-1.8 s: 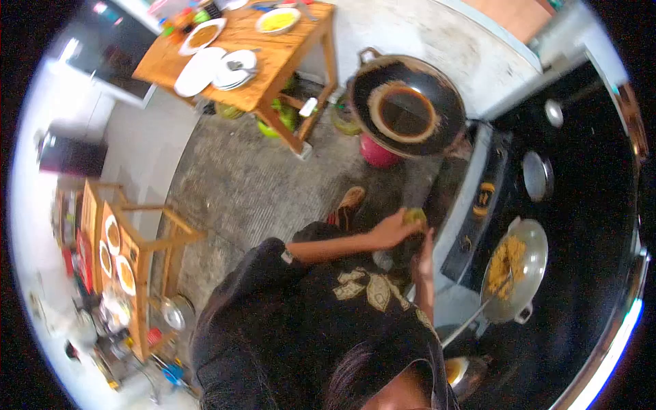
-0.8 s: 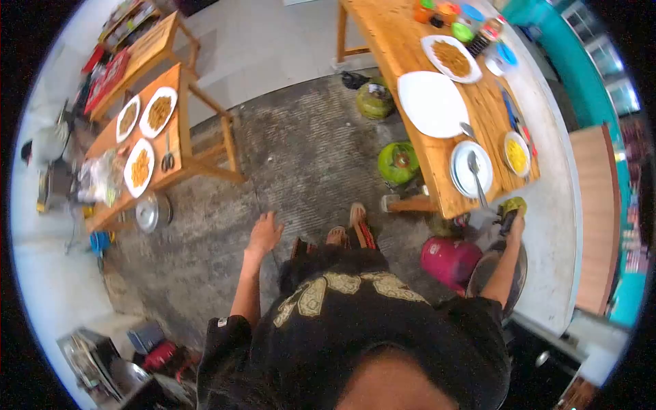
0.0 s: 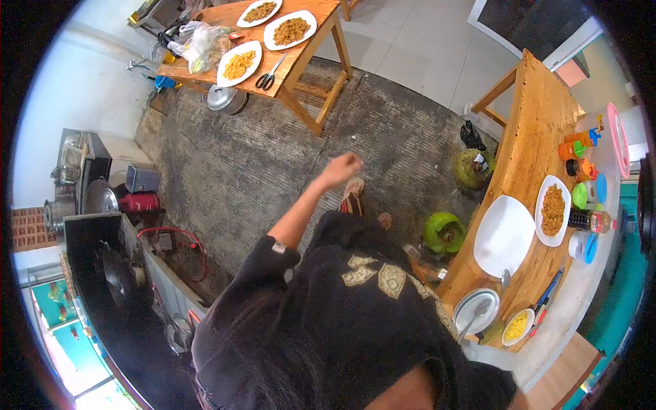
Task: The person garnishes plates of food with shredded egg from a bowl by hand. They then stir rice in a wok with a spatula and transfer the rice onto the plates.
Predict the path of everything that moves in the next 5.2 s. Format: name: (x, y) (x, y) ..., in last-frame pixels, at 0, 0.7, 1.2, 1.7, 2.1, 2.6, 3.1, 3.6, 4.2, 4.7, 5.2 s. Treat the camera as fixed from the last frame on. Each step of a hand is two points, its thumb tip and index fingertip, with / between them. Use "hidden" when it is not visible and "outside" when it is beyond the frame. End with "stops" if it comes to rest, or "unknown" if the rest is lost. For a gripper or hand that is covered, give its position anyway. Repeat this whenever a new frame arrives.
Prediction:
white plate of fried rice: (290, 30) (291, 31) (291, 36) (296, 26) (362, 13) outside outside outside outside outside outside
white bowl of shredded egg: (518, 327) (518, 327) (518, 327) (518, 327) (518, 327) (518, 327) (518, 327) (520, 338) (531, 335) (566, 220) (476, 21)
metal spoon: (504, 281) (504, 281) (504, 281) (504, 281) (504, 281) (475, 291) (523, 340) (496, 369) (503, 376) (543, 314) (513, 134)
left hand: (359, 163)/(358, 163) (289, 46)/(292, 53) (298, 44)/(290, 42) (295, 42)/(298, 42) (337, 22)/(342, 24) outside outside outside outside outside outside
right hand: (581, 356)/(588, 351) (573, 85)/(579, 85) unknown

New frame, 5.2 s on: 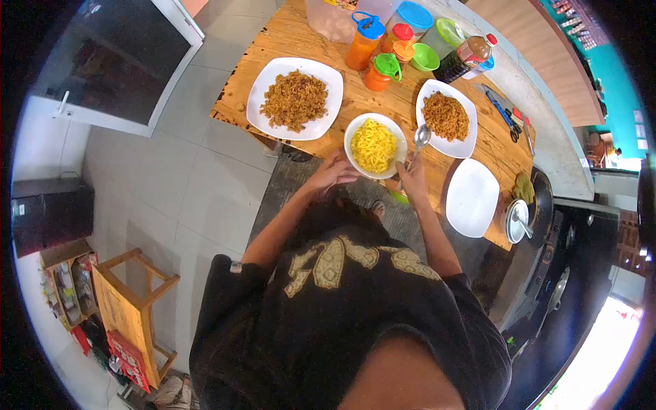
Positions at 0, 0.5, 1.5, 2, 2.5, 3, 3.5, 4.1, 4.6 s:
white bowl of shredded egg: (375, 146) (374, 145) (376, 123) stops
metal spoon: (419, 142) (421, 136) (406, 130) (412, 127) (411, 123) (412, 121) (409, 121) (413, 112) (329, 79)
left hand: (348, 159)/(350, 151) (354, 160)/(355, 146) (305, 188)/(313, 179) (296, 197)/(302, 192) (295, 199)/(298, 192) (295, 200)/(297, 195) (296, 197)/(296, 194) (292, 196)/(292, 191) (285, 197)/(286, 193)
right hand: (399, 163)/(406, 154) (420, 152)/(420, 152) (377, 141)/(400, 131) (392, 138)/(410, 128) (391, 134)/(412, 127) (396, 129)/(417, 126) (384, 128)/(409, 124) (391, 112)/(418, 116) (304, 90)/(322, 81)

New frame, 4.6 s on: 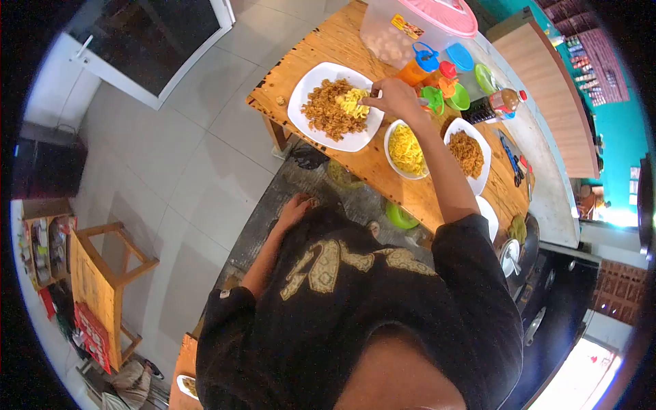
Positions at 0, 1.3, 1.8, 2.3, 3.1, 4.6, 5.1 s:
metal spoon: (368, 95) (360, 84) (343, 83) (352, 85) (434, 150) (346, 79) (438, 141)
right hand: (363, 103)/(379, 98) (371, 85)/(369, 83) (352, 85)/(355, 82) (358, 89)/(359, 84) (438, 150)/(445, 151) (355, 82)/(354, 80) (443, 143)/(446, 143)

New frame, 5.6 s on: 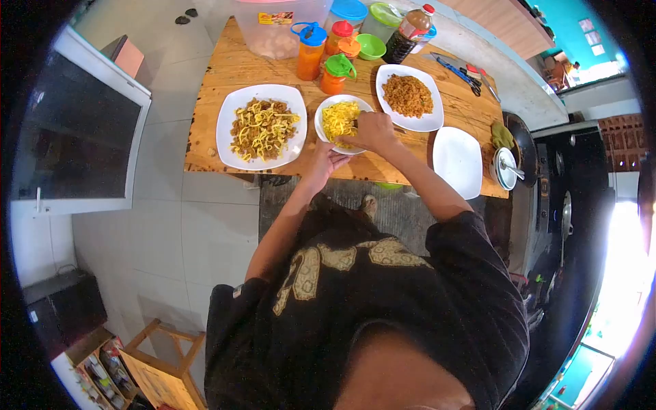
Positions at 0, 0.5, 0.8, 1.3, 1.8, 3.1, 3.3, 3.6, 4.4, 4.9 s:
white bowl of shredded egg: (343, 123) (348, 125) (348, 126) (354, 125) stops
metal spoon: (357, 123) (368, 117) (362, 119) (374, 118) (373, 109) (362, 105) (365, 101) (378, 98) (384, 93) (435, 61)
left hand: (331, 139)/(339, 135) (335, 146)/(334, 135) (338, 147)/(330, 132) (344, 146)/(332, 132) (346, 146)/(334, 133) (345, 143)/(332, 134) (344, 143)/(331, 135) (343, 143)/(331, 133) (346, 146)/(340, 141) (347, 153)/(343, 147)
right hand: (342, 140)/(367, 128) (362, 129)/(374, 117) (353, 139)/(373, 122) (364, 123)/(382, 123) (371, 127)/(376, 113) (361, 128)/(369, 111) (363, 118)/(369, 102) (369, 111)/(380, 100) (383, 99)/(396, 101) (439, 63)/(442, 73)

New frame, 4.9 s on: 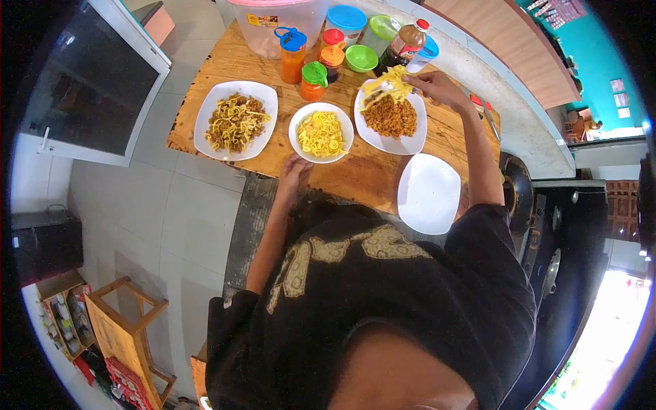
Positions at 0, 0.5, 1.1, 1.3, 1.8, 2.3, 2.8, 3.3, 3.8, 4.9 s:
white bowl of shredded egg: (321, 132) (321, 132) (321, 132) (321, 132) (321, 132) (321, 132) (321, 132) (321, 132) (321, 132) (318, 158)
metal spoon: (404, 77) (408, 95) (429, 101) (420, 99) (403, 99) (412, 93) (423, 95) (416, 94) (352, 113) (336, 150)
left hand: (302, 161)/(303, 154) (302, 161)/(305, 156) (301, 160)/(304, 156) (301, 160)/(304, 155) (301, 161)/(304, 157) (300, 160)/(304, 156) (300, 160)/(304, 156) (300, 160)/(303, 156) (303, 156)/(297, 144) (316, 180)/(309, 169)
right hand: (404, 80)/(414, 92) (409, 99)/(417, 97) (429, 107)/(437, 108) (419, 104)/(427, 104) (400, 107)/(413, 101) (411, 94)/(420, 95) (422, 99)/(427, 96) (418, 96)/(418, 102) (352, 118)/(358, 116) (341, 161)/(341, 146)

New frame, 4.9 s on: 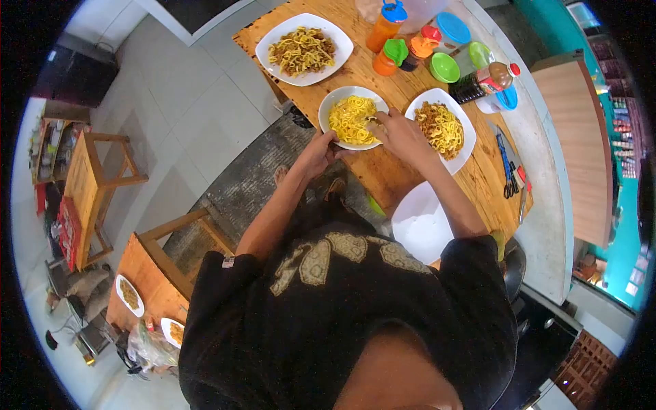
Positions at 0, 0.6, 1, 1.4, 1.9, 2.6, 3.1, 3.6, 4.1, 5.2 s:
olive green cloth: (498, 243) (498, 243) (498, 243) (498, 243) (498, 243) (498, 243) (498, 243) (498, 243) (497, 257) (512, 337)
white bowl of shredded egg: (354, 118) (321, 113) (295, 88) (257, 101) (247, 102) (335, 108) (369, 123) (406, 141) (406, 141) hidden
metal spoon: (374, 119) (344, 99) (323, 53) (315, 37) (306, 23) (355, 104) (378, 119) (403, 146) hidden hidden
left hand: (339, 133)/(340, 123) (305, 134)/(306, 118) (277, 106)/(279, 93) (241, 121)/(247, 105) (230, 120)/(238, 105) (313, 121)/(325, 110) (348, 135)/(357, 128) (381, 181)/(380, 167) (492, 273)/(505, 256) (513, 345)/(515, 341)
right hand: (372, 128)/(380, 117) (342, 107)/(354, 104) (313, 57)/(332, 59) (305, 39)/(317, 38) (310, 26)/(312, 22) (357, 114)/(363, 110) (380, 139)/(382, 132) (404, 223)/(412, 217) (334, 330)/(330, 331) (458, 400)/(462, 405)

